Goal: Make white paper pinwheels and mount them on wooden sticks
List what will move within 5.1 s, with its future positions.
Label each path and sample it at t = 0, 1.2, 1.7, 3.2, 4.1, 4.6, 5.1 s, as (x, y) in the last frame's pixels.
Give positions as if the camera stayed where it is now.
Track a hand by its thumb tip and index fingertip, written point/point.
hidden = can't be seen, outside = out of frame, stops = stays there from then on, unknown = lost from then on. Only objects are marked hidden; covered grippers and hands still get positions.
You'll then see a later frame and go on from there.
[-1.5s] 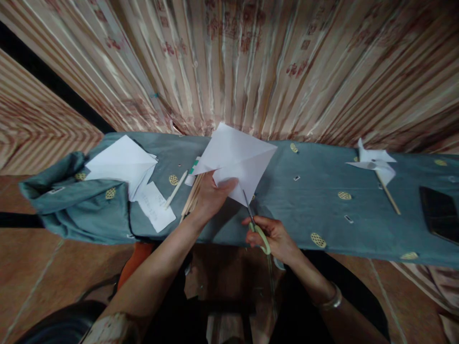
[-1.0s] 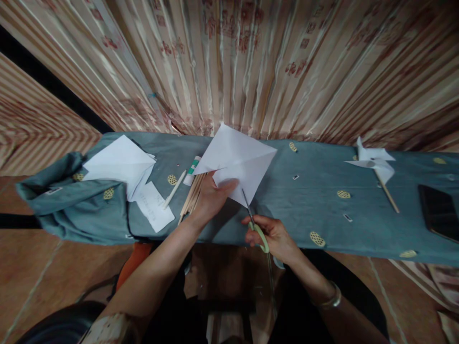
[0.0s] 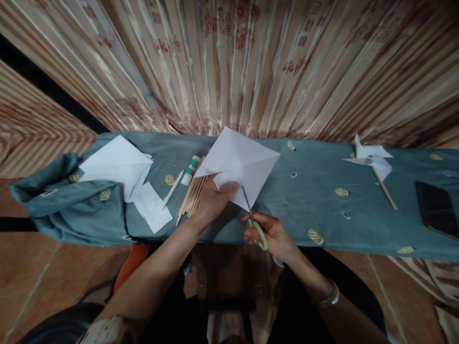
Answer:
white paper square with diagonal slits: (240, 166) (244, 173) (245, 174) (246, 175) (230, 163) (253, 194) (268, 172)
scissors with light green handles: (252, 220) (256, 219) (256, 219) (257, 219) (262, 221) (304, 187) (304, 186)
left hand: (238, 183)/(233, 175) (245, 190)/(240, 186) (245, 192)/(241, 189) (246, 193)/(243, 190) (231, 179)/(223, 174) (246, 207)/(246, 200) (242, 187)/(249, 179)
right hand: (242, 232)/(242, 224) (246, 228)/(242, 220) (244, 229)/(242, 223) (243, 228)/(247, 226) (254, 234)/(254, 230) (292, 193)/(287, 185) (284, 187)/(288, 186)

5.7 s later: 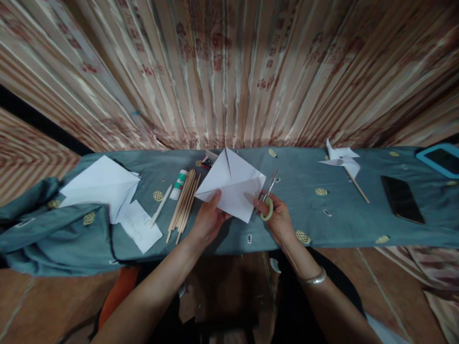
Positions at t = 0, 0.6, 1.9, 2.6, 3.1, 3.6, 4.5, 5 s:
white paper square with diagonal slits: (232, 184) (218, 171) (222, 174) (221, 173) (225, 175) (229, 177) (230, 177) (232, 179)
scissors with light green handles: (267, 197) (244, 227) (246, 226) (245, 225) (246, 224) (247, 223) stops
left hand: (223, 189)/(224, 187) (208, 178)/(206, 170) (213, 181)/(211, 172) (211, 181)/(211, 173) (215, 182)/(214, 175) (218, 183)/(216, 175) (220, 184)/(220, 179) (222, 186)/(222, 183)
right hand: (253, 201)/(255, 198) (242, 239)/(234, 235) (241, 237)/(235, 233) (239, 238)/(236, 234) (238, 238)/(236, 232) (238, 236)/(237, 230) (237, 234)/(236, 228) (236, 232)/(234, 225)

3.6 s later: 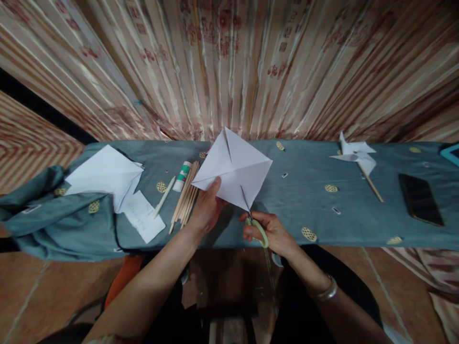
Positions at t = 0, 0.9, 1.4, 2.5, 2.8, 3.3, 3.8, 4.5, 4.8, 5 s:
white paper square with diagonal slits: (234, 169) (235, 170) (238, 171) (235, 170) (239, 171) (239, 172) (239, 172) (239, 172) (233, 170) (217, 163)
left hand: (222, 176)/(220, 167) (224, 176)/(224, 171) (227, 178)/(226, 176) (224, 177)/(225, 174) (228, 179)/(228, 176) (229, 180)/(229, 176) (229, 180)/(228, 178) (229, 179)/(229, 177) (222, 176)/(221, 169) (207, 169)/(205, 159)
right hand: (242, 231)/(240, 224) (241, 228)/(240, 222) (240, 226)/(238, 219) (245, 226)/(239, 220) (245, 224)/(240, 219) (243, 225)/(240, 219) (243, 225)/(242, 220) (242, 224)/(243, 221) (241, 229)/(240, 224) (252, 232)/(247, 229)

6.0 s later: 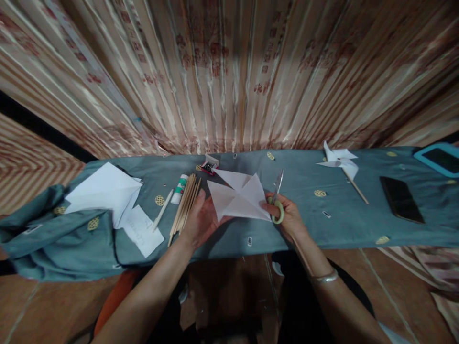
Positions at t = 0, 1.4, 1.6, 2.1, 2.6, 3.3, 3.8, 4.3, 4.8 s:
white paper square with diagonal slits: (238, 195) (217, 179) (218, 180) (219, 180) (218, 180) (223, 181) (227, 185) (227, 185) (230, 187)
scissors with light green handles: (276, 200) (242, 230) (242, 230) (243, 230) (242, 230) (243, 228) stops
left hand: (208, 190)/(229, 193) (222, 193)/(210, 180) (223, 194)/(211, 181) (223, 195)/(214, 187) (222, 195)/(214, 187) (225, 197)/(217, 189) (229, 200)/(223, 193) (229, 201)/(225, 196) (231, 204)/(226, 198)
right hand: (261, 206)/(264, 199) (236, 239)/(232, 239) (237, 239)/(232, 239) (237, 238)/(233, 239) (235, 244)/(233, 240) (235, 242)/(234, 237) (235, 242)/(235, 235) (235, 241)/(234, 234) (237, 239)/(233, 233)

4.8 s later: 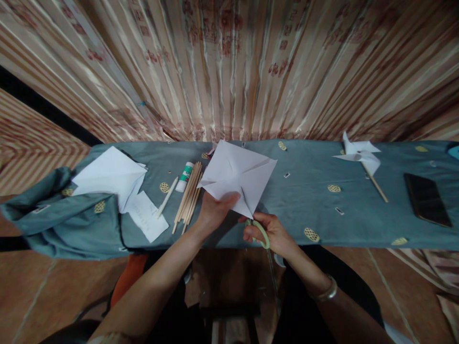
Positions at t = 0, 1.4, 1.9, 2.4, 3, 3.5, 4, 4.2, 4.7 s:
white paper square with diagonal slits: (237, 177) (238, 180) (238, 181) (239, 182) (239, 181) (236, 181) (230, 179) (251, 196) (251, 202)
scissors with light green handles: (253, 220) (253, 219) (254, 219) (255, 219) (254, 219) (253, 222) (295, 205) (306, 194) (311, 197)
left hand: (238, 194)/(233, 188) (240, 197)/(236, 193) (240, 197)/(236, 192) (240, 198)/(238, 195) (240, 198)/(236, 193) (238, 196)/(234, 188) (237, 191)/(228, 179) (255, 207)/(248, 196) (240, 204)/(233, 180)
right hand: (243, 230)/(239, 224) (241, 231)/(240, 225) (241, 232)/(242, 226) (241, 231)/(242, 226) (240, 231)/(243, 227) (241, 233)/(242, 227) (287, 211)/(293, 201) (306, 204)/(314, 193) (302, 198)/(297, 191)

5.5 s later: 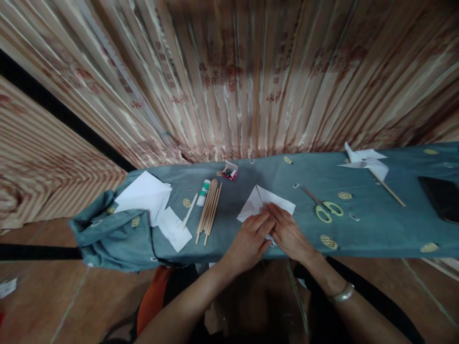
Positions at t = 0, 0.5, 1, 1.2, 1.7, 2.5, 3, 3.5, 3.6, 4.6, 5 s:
green and white glue stick: (204, 190) (204, 190) (204, 190) (204, 190) (262, 209) (301, 199) (303, 195) (282, 201) (281, 202) (276, 201) (275, 201)
white glue stick cap: (201, 202) (201, 201) (201, 201) (198, 199) (246, 218) (240, 205) stops
left hand: (272, 241)/(277, 221) (220, 204)/(222, 192) (203, 200)/(198, 188) (200, 200)/(195, 186) (249, 221)/(250, 210) (239, 206)/(245, 200) (275, 243)/(275, 222) stops
right hand: (270, 224)/(261, 208) (265, 224)/(263, 207) (264, 222)/(264, 204) (264, 220)/(264, 203) (265, 219)/(258, 212) (303, 197)/(298, 198) (293, 199)/(291, 199) (274, 208)/(275, 205) (273, 208)/(274, 205) (269, 207)/(272, 208) (268, 208)/(271, 209)

